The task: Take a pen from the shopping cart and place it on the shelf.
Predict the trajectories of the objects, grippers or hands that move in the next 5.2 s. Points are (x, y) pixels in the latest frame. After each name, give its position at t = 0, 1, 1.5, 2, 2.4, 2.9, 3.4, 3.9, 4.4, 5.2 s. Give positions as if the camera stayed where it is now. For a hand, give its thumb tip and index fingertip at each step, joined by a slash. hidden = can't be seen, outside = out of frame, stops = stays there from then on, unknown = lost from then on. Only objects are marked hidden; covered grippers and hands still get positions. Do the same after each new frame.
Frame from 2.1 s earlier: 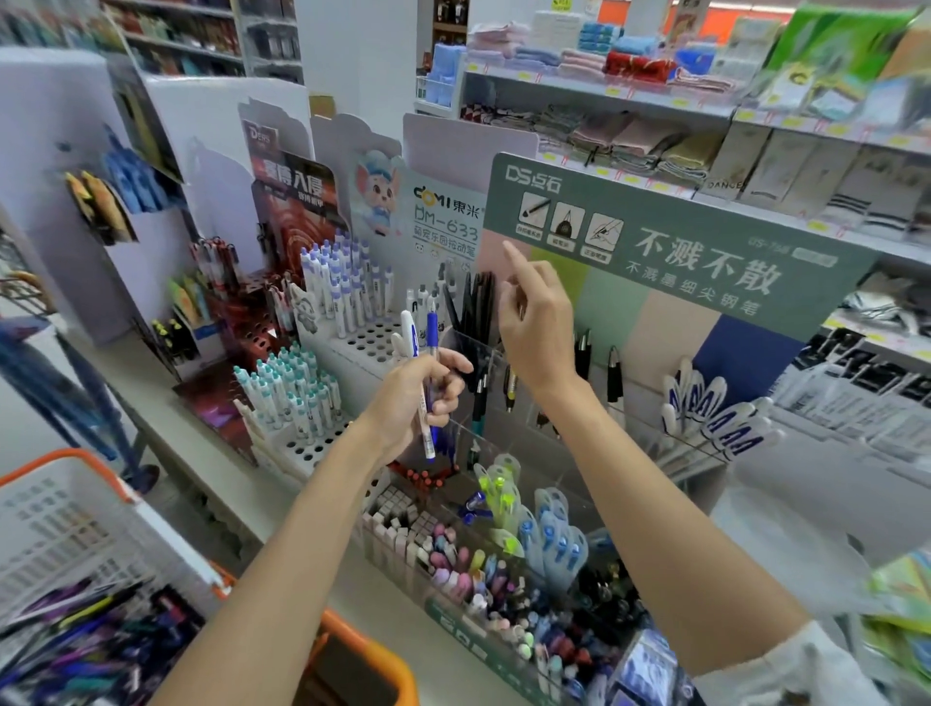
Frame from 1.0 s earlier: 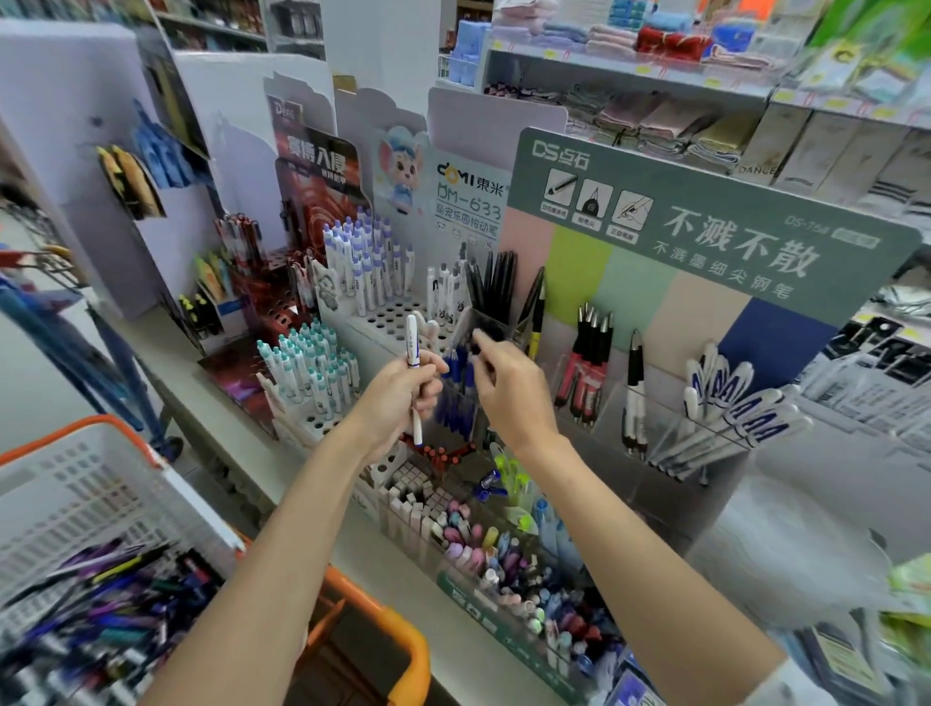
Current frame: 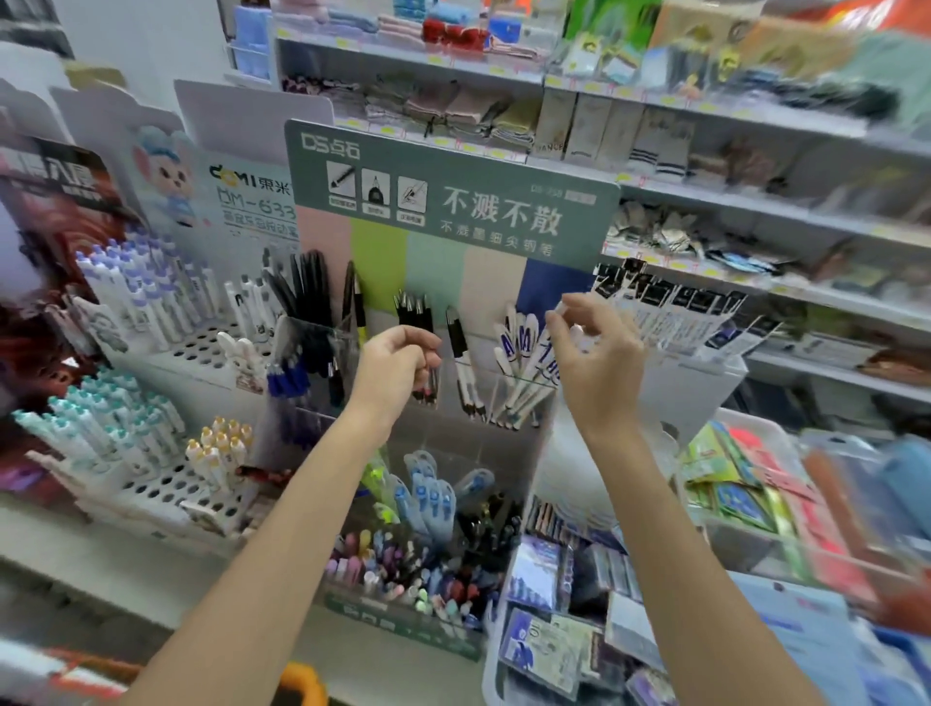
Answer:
left hand: (408, 367)/(435, 350) outside outside outside outside outside outside outside outside outside
right hand: (554, 317)/(563, 302) (65, 663)/(63, 654) outside/(31, 662) outside/(32, 669) outside/(34, 667) outside/(35, 664) outside/(32, 663) outside outside outside

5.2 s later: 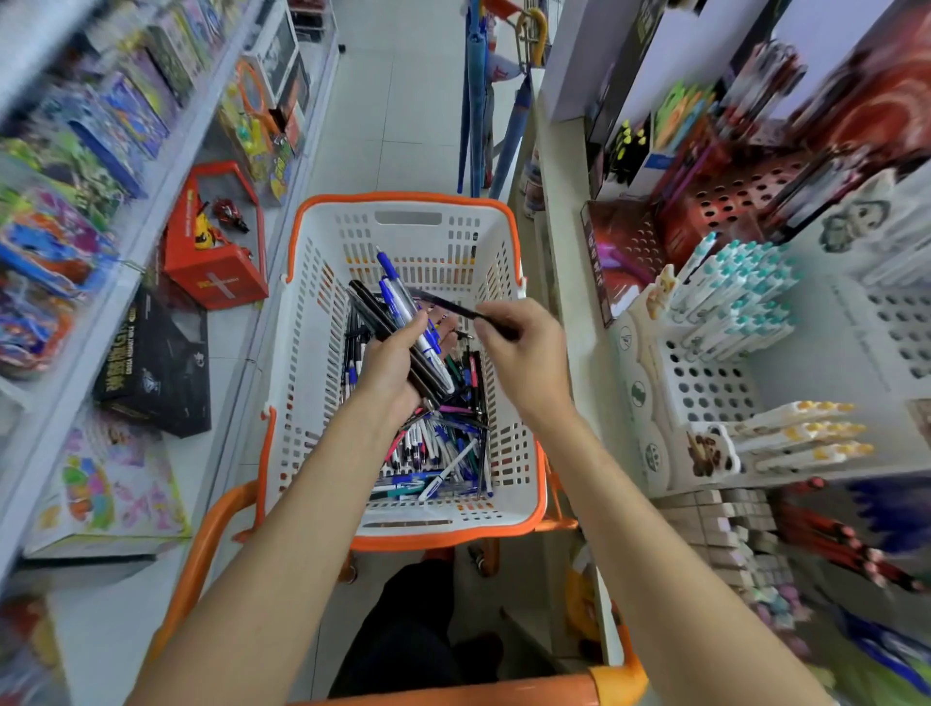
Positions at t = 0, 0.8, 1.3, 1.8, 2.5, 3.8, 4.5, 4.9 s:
bunch of black and blue pens: (406, 332) (447, 349) (448, 368) (437, 364) (416, 333) (422, 336) (442, 366) (437, 369)
left hand: (432, 322)/(440, 319) (478, 361)/(485, 351) (478, 389)/(492, 373) (461, 387)/(475, 379) (447, 318)/(456, 310) (429, 309)/(450, 305) (469, 371)/(473, 368) (463, 370)/(471, 369)
right hand: (479, 325)/(476, 312) (483, 302)/(501, 241) (479, 325)/(471, 305) (507, 253)/(508, 255) (460, 332)/(447, 318) (469, 327)/(456, 311) (456, 304)/(453, 288) (487, 237)/(496, 245)

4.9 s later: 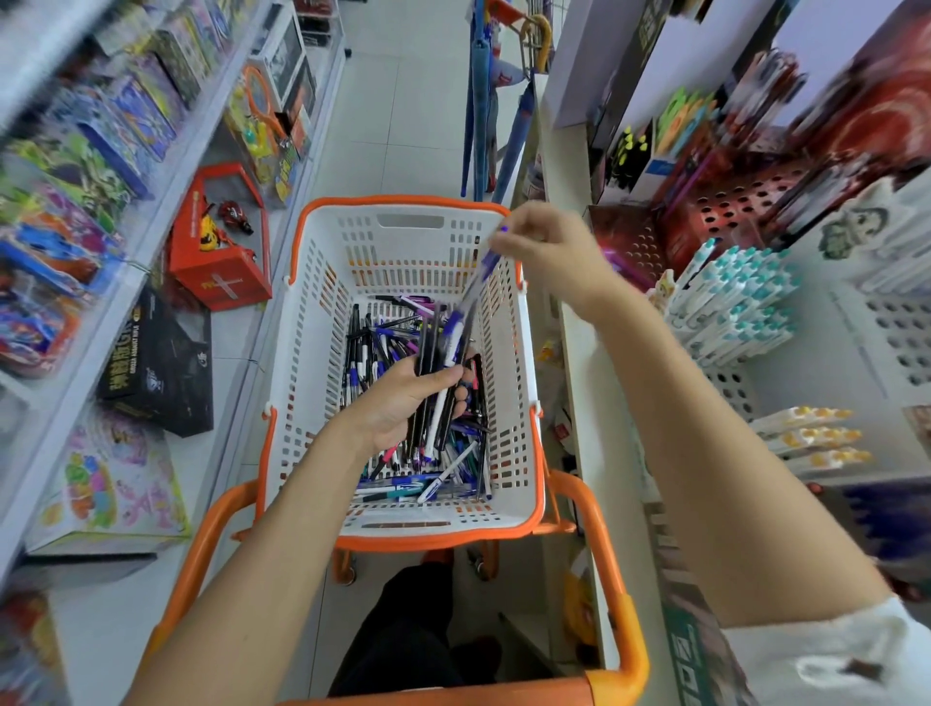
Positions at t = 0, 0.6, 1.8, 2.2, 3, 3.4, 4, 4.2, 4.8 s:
bunch of black and blue pens: (436, 371) (429, 356) (458, 352) (462, 360) (464, 360) (432, 313) (483, 283) (524, 271) (581, 378)
teal and black pen: hidden hidden hidden hidden (474, 327) (466, 278) (506, 288) (547, 289) (596, 411)
left hand: (463, 373)/(470, 371) (445, 330)/(455, 330) (485, 357)/(498, 350) (492, 374)/(503, 357) (485, 363)/(498, 366) (460, 296)/(460, 309) (514, 301)/(508, 286) (548, 298)/(548, 280) (644, 376)/(638, 387)
right hand: (488, 241)/(496, 249) (464, 356)/(454, 338) (473, 326)/(472, 331) (476, 317)/(463, 289) (484, 284)/(481, 287) (494, 292)/(487, 276) (537, 333)/(489, 319) (536, 312)/(509, 291) (602, 261)/(577, 309)

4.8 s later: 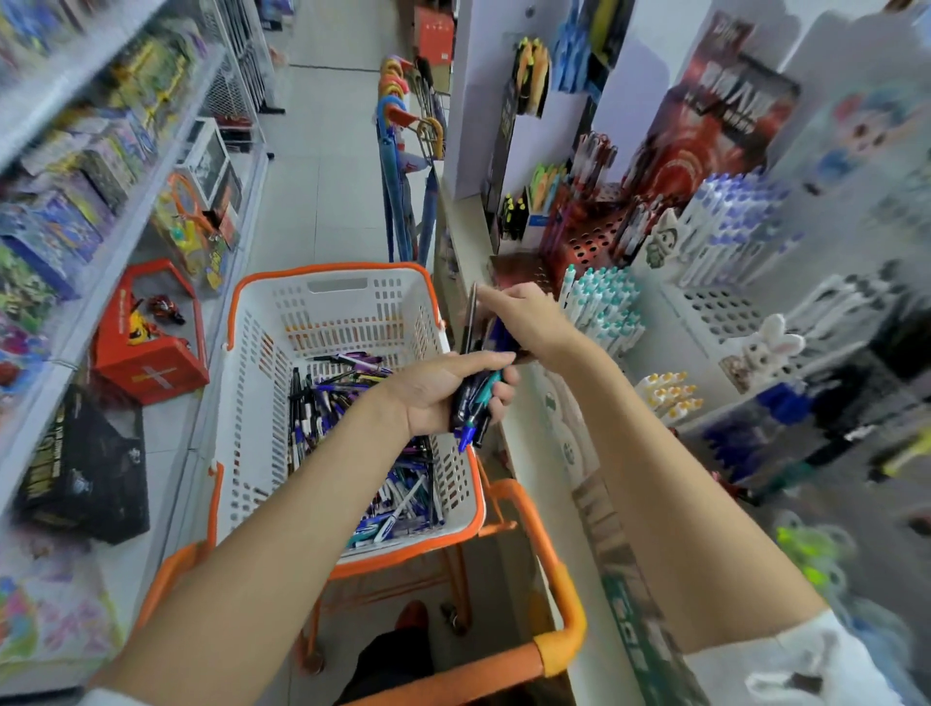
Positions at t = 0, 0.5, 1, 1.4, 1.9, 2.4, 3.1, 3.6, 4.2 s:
bunch of black and blue pens: (479, 376) (497, 348) (691, 418) outside (797, 378) (765, 383) (857, 384) (835, 355) (844, 374)
teal and black pen: (487, 393) (518, 356) (725, 441) outside outside (858, 473) (909, 489) stops
black pen: hidden hidden hidden hidden hidden hidden (919, 383) outside hidden
blue pen: hidden hidden hidden hidden hidden hidden (890, 383) (876, 351) (891, 376)
blue pen: hidden hidden hidden hidden hidden hidden (869, 367) (850, 340) (866, 355)
left hand: (518, 361)/(517, 371) (528, 355)/(527, 353) (733, 437)/(740, 449) outside (829, 397)/(823, 402) (802, 402)/(801, 422) (901, 402)/(903, 408) (869, 375)/(885, 388) (891, 393)/(897, 399)
right hand: (479, 286)/(471, 327) (539, 382)/(474, 369) (739, 375)/(753, 331) outside outside (867, 459)/(883, 427) outside outside (930, 345)/outside

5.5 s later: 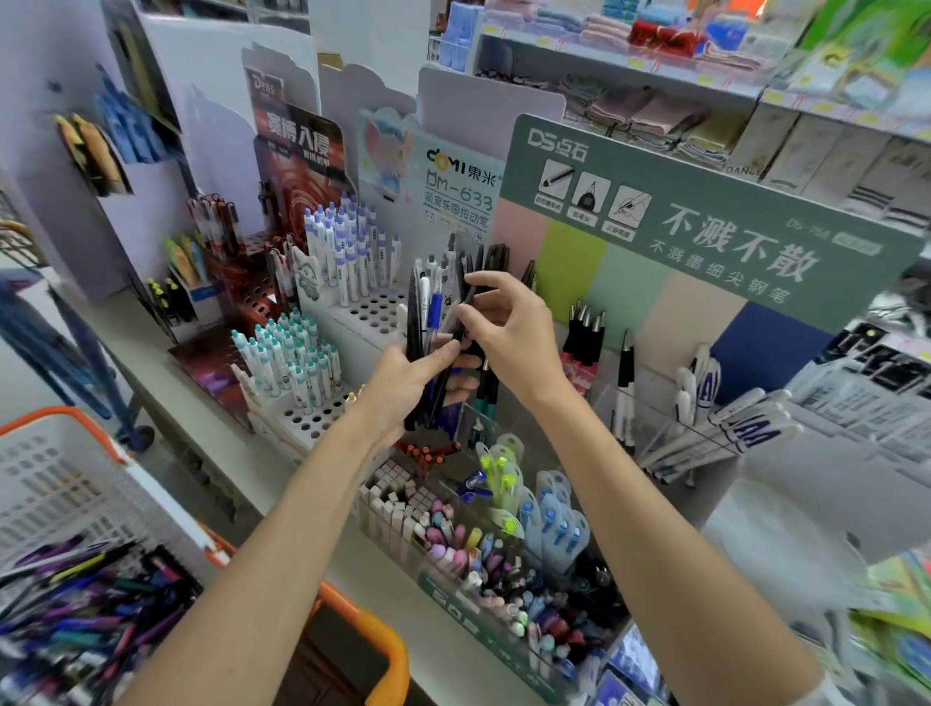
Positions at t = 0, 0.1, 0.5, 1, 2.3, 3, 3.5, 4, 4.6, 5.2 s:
bunch of black and blue pens: (425, 342) (419, 338) (416, 323) (430, 326) (466, 338) (612, 381) (616, 397) (535, 355) hidden hidden
black pen: (455, 349) (470, 328) (516, 283) hidden hidden hidden hidden hidden hidden hidden
white pen with blue clip: (423, 306) (418, 303) (416, 289) (435, 293) (482, 319) (808, 399) (728, 428) hidden hidden hidden
black pen: hidden hidden hidden hidden hidden hidden hidden (579, 335) (496, 282) hidden
black pen: hidden hidden hidden hidden hidden hidden hidden hidden (429, 320) (499, 289)
left hand: (455, 345)/(469, 344) (452, 340)/(465, 332) (434, 310)/(458, 326) (447, 318)/(472, 320) (492, 336)/(514, 357) (646, 363)/(665, 390) (640, 394)/(670, 414) (569, 340)/(588, 330) (435, 322)/(450, 328) (505, 306)/(520, 306)
right hand: (459, 307)/(464, 278) (493, 280)/(506, 253) (523, 241)/(534, 218) (504, 259)/(501, 233) (513, 303)/(512, 265) (859, 354)/(869, 336) (789, 380)/(783, 355) (610, 284)/(618, 248) (510, 264)/(508, 246) (516, 252)/(519, 222)

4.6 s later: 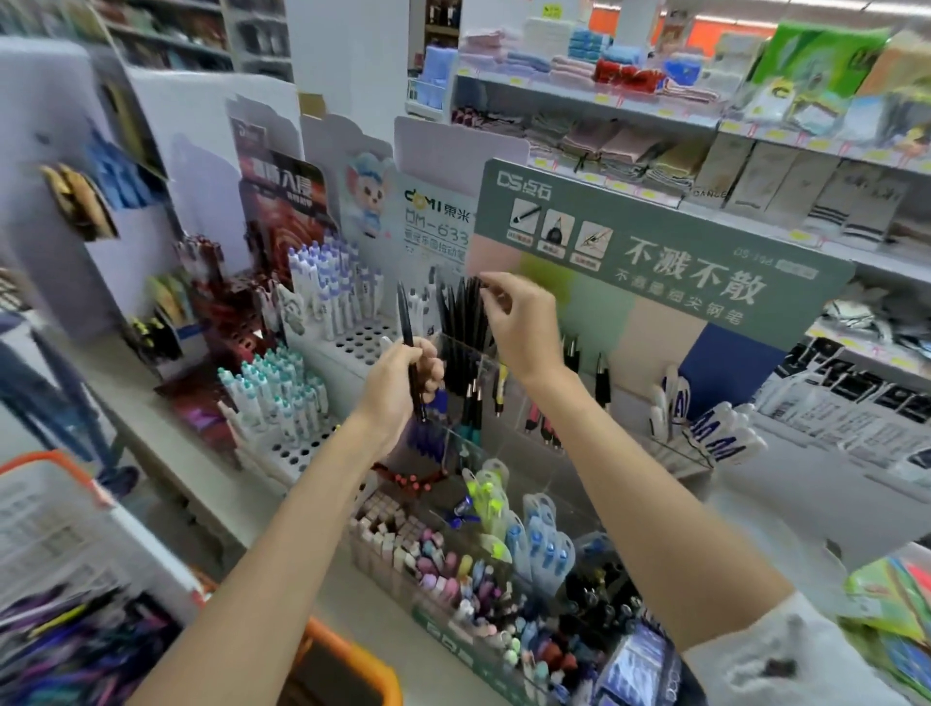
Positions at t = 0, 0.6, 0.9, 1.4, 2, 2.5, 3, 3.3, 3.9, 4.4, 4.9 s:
black pen: (410, 352) (476, 321) (505, 299) (448, 343) hidden hidden hidden hidden hidden hidden hidden
left hand: (417, 354)/(431, 359) (482, 336)/(497, 335) (391, 352)/(411, 343) (369, 356)/(386, 358) (42, 636)/(62, 632) outside outside outside outside outside outside
right hand: (487, 296)/(483, 279) (490, 285)/(492, 258) (532, 256)/(537, 231) (458, 321)/(442, 302) (182, 573)/(174, 557) (198, 616)/(166, 561) (198, 618)/(173, 561) (198, 618)/(176, 561) (194, 618)/(171, 560) (186, 617)/(163, 561) (66, 658)/(52, 672)

